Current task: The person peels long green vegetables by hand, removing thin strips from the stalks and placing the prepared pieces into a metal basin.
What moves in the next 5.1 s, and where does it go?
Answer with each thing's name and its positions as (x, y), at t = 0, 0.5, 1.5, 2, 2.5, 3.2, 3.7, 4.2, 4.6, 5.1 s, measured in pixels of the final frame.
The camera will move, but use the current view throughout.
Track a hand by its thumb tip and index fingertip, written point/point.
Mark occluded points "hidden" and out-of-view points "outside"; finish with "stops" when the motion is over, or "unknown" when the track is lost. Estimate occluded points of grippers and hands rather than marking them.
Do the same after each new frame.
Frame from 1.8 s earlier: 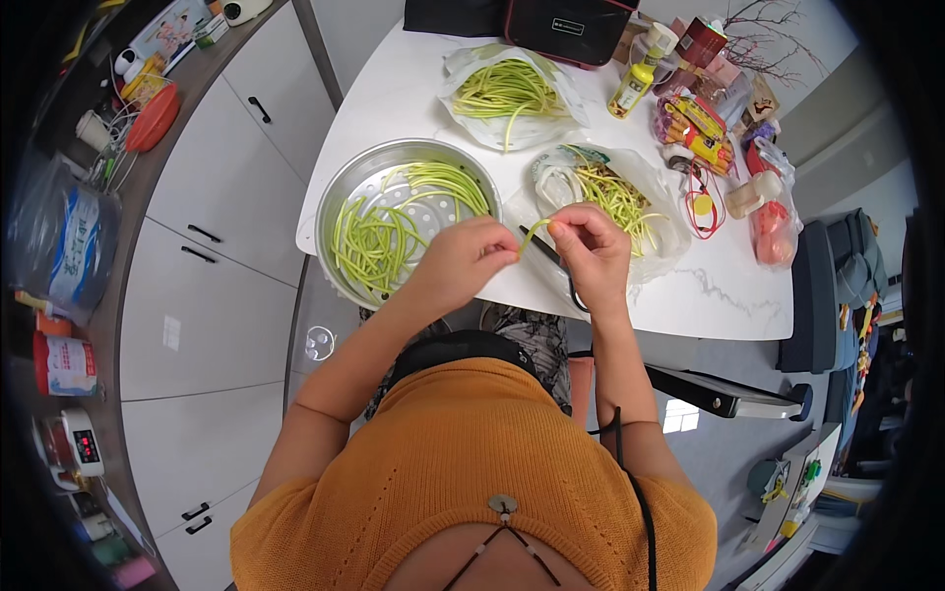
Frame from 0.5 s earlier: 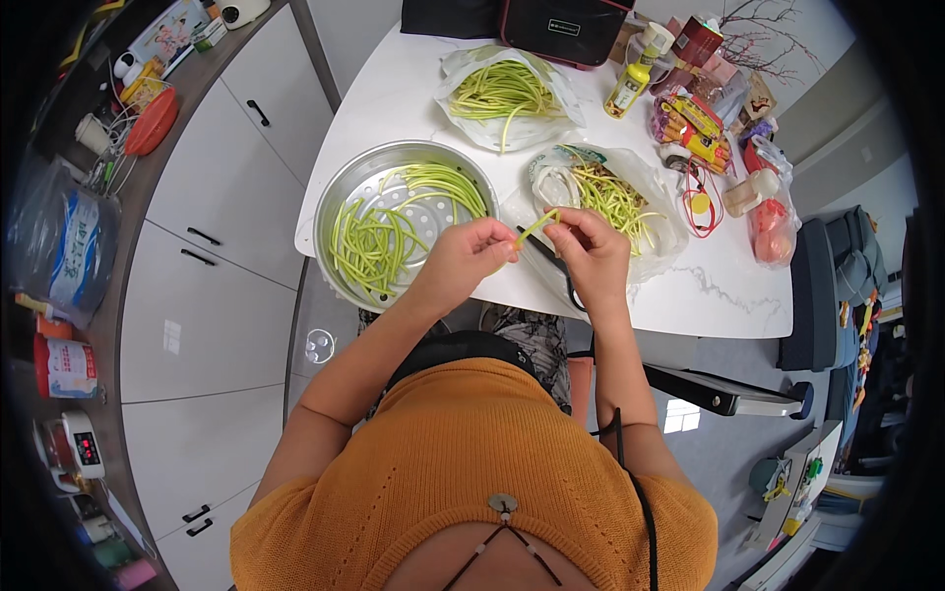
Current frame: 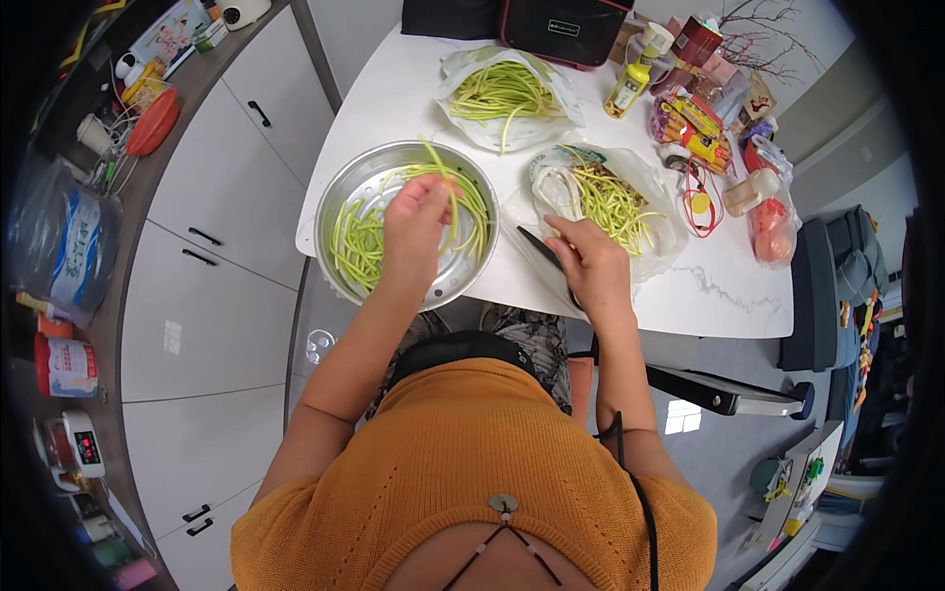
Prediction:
long green vegetable stalk: (450, 186) (430, 172) (476, 193) (523, 238) (520, 235) (522, 225) (516, 230) (514, 241) (504, 232) (485, 214)
left hand: (444, 184)/(453, 180) (430, 176)/(433, 176) (458, 191)/(459, 182) (505, 247)/(503, 243) (504, 248)/(501, 242) (499, 243)/(495, 236) (500, 248)/(496, 240) (502, 253)/(498, 245) (494, 247)/(487, 239) (464, 207)/(465, 204)
right hand: (553, 241)/(555, 224) (611, 213)/(611, 200) (514, 254)/(505, 248) (565, 220)/(561, 224) (568, 219)/(558, 198) (588, 223)/(554, 195) (559, 231)/(549, 198) (561, 225)/(551, 199) (559, 225)/(558, 203) (539, 247)/(531, 244)

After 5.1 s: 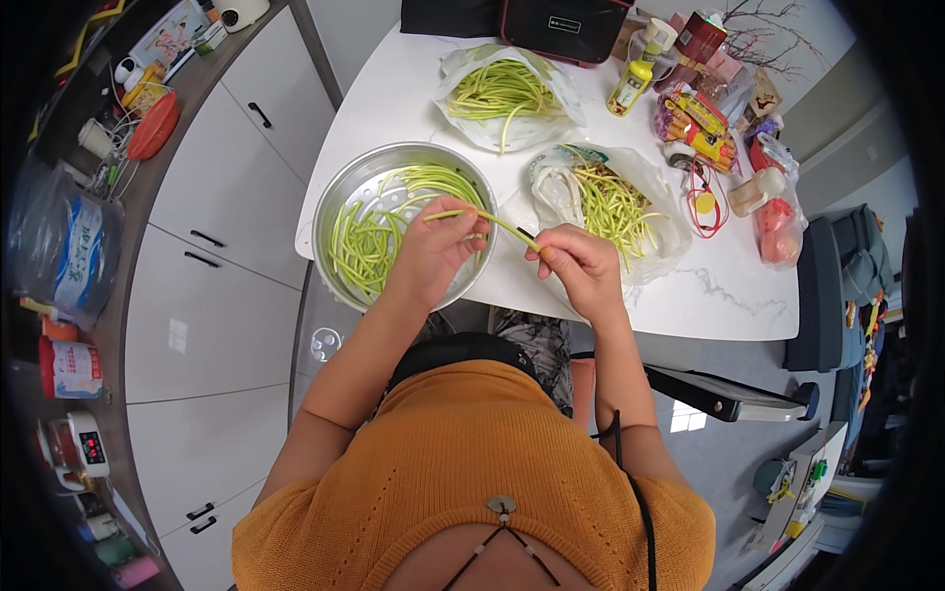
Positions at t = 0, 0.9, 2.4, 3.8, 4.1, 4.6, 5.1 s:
long green vegetable stalk: (486, 217) (398, 201) hidden hidden hidden hidden hidden
long green vegetable stalk: hidden hidden (473, 187) (553, 280) (551, 247) (539, 240) (533, 249)
left hand: (465, 211)/(466, 207) (414, 209)/(415, 207) (418, 178)/(412, 171) (505, 306)/(505, 301) (492, 278)/(491, 269) (480, 239)/(479, 232) (502, 275)/(501, 267)
right hand: (541, 251)/(533, 247) (609, 224)/(609, 208) (524, 228)/(507, 223) (592, 261)/(593, 264) (607, 257)/(598, 259) (582, 273)/(562, 271) (566, 267)/(563, 244)

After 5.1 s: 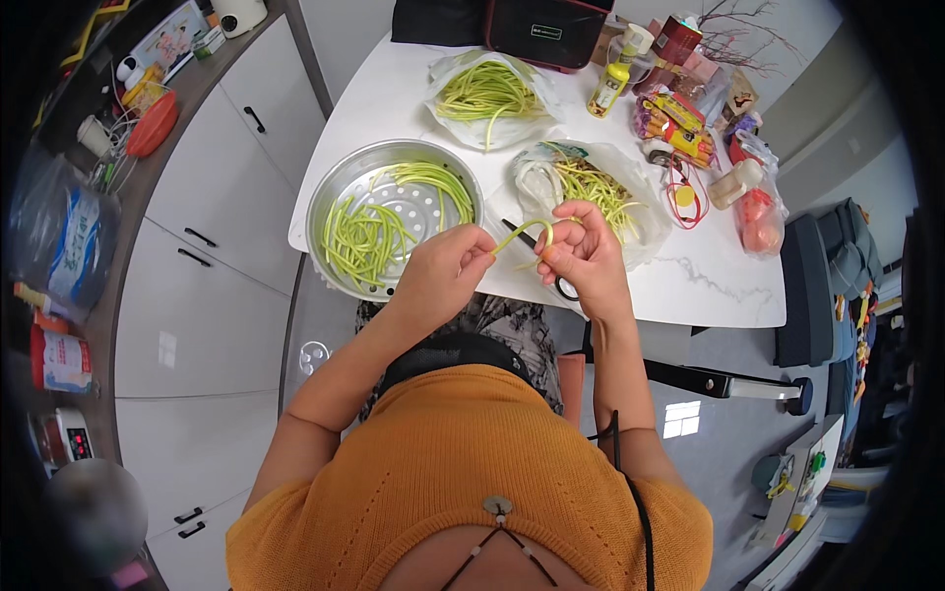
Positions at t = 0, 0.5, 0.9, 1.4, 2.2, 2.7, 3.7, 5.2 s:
long green vegetable stalk: (517, 230) (510, 242) (517, 255) (485, 262) (447, 196) (452, 196) (483, 214) (492, 242)
left hand: (488, 257)/(487, 250) (490, 264)/(489, 255) (498, 277)/(498, 269) (490, 250)/(493, 242) (444, 198)/(448, 192) (453, 204)/(457, 196) (458, 237)/(462, 217) (482, 259)/(484, 247)
right hand: (549, 244)/(545, 224) (540, 239)/(534, 210) (547, 230)/(542, 209) (531, 237)/(534, 229) (526, 237)/(516, 234) (486, 256)/(473, 260) (530, 241)/(521, 237) (526, 234)/(523, 228)

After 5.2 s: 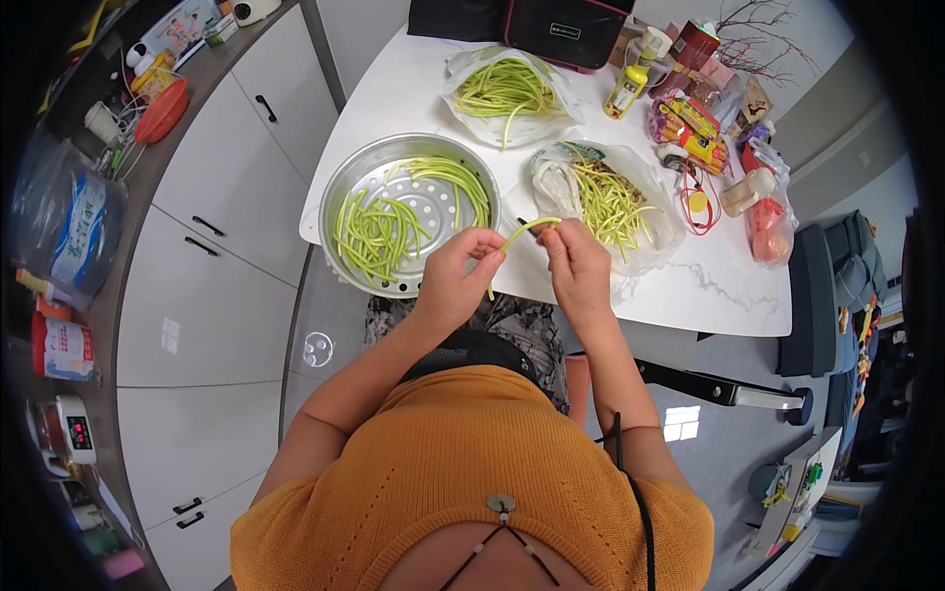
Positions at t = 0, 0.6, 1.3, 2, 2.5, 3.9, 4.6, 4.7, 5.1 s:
long green vegetable stalk: (509, 241) (374, 200) hidden hidden hidden hidden hidden hidden hidden
long green vegetable stalk: hidden hidden hidden (435, 168) (493, 228) (512, 225) (516, 247) (516, 248) (484, 234)
left hand: (499, 257)/(501, 245) (391, 189)/(390, 186) (476, 204)/(483, 198) (439, 145)/(437, 140) (457, 184)/(460, 182) (483, 238)/(487, 238) (498, 256)/(504, 260) (499, 256)/(504, 261) (485, 231)/(491, 233)
right hand: (544, 234)/(541, 228) (573, 234)/(580, 231) (593, 230)/(598, 218) (582, 231)/(582, 216) (496, 250)/(495, 243) (544, 258)/(535, 247) (550, 236)/(541, 221) (551, 233)/(543, 219) (526, 252)/(530, 250)

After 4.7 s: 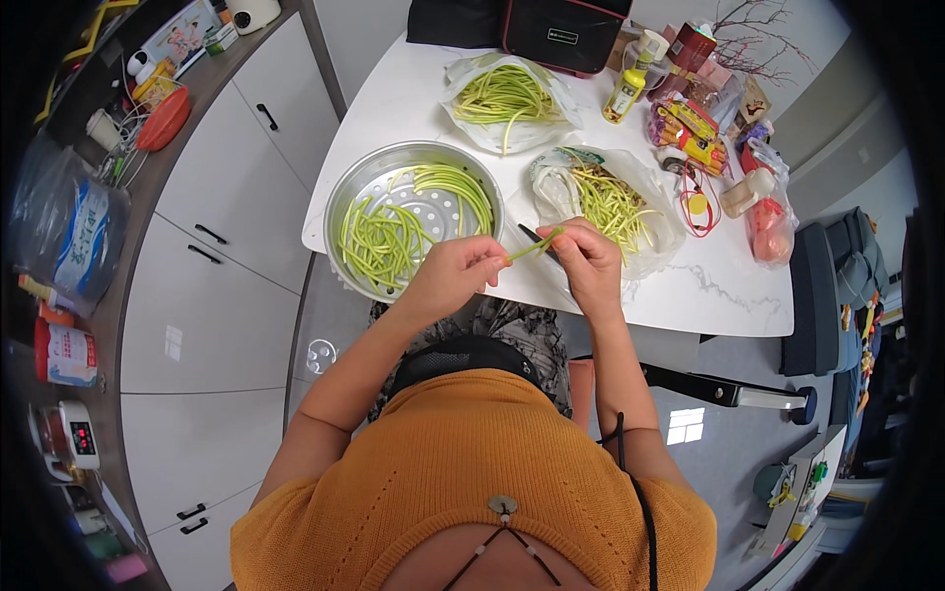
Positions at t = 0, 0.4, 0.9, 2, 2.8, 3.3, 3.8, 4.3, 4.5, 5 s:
long green vegetable stalk: (517, 254) (485, 240) (446, 190) hidden hidden hidden hidden hidden hidden hidden
long green stalk with a pale end: hidden hidden hidden hidden (456, 167) (445, 210) (488, 243) (464, 214) (471, 222) (503, 235)
left hand: (500, 262)/(505, 267) (485, 237)/(492, 240) (448, 207)/(456, 207) (452, 214)/(462, 209) (438, 143)/(443, 138) (445, 186)/(452, 176) (486, 236)/(489, 228) (461, 223)/(472, 214) (474, 229)/(484, 222) (495, 242)/(509, 238)
right hand: (551, 239)/(543, 225) (527, 258)/(530, 255) (611, 218)/(623, 200) (585, 235)/(588, 221) (578, 236)/(581, 223) (566, 233)/(566, 213) (529, 240)/(530, 227) (536, 256)/(536, 249) (540, 277)/(535, 264) (555, 287)/(531, 228)

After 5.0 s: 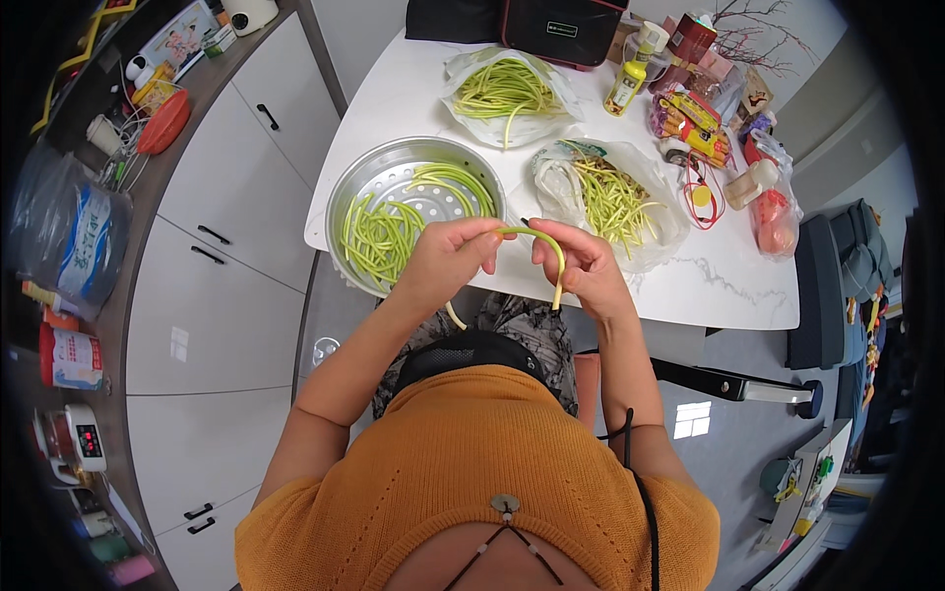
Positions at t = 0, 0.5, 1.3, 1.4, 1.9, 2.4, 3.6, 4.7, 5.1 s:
long green stalk with a pale end: (505, 229) (507, 234) (513, 241) (511, 242) (514, 231) (520, 238) (514, 238) (432, 214) (444, 218)
left hand: (497, 236)/(511, 231) (501, 242)/(514, 236) (504, 250)/(517, 253) (504, 249)/(515, 250) (503, 240)/(514, 232) (511, 246)/(519, 256) (504, 251)/(517, 239) (416, 186)/(433, 182) (433, 191)/(447, 184)
right hand: (557, 280)/(533, 221) (546, 280)/(530, 224) (558, 254)/(535, 233) (562, 253)/(534, 233) (587, 258)/(551, 233) (570, 276)/(541, 227) (559, 238)/(563, 226) (576, 236)/(579, 225) (606, 217)/(610, 197)

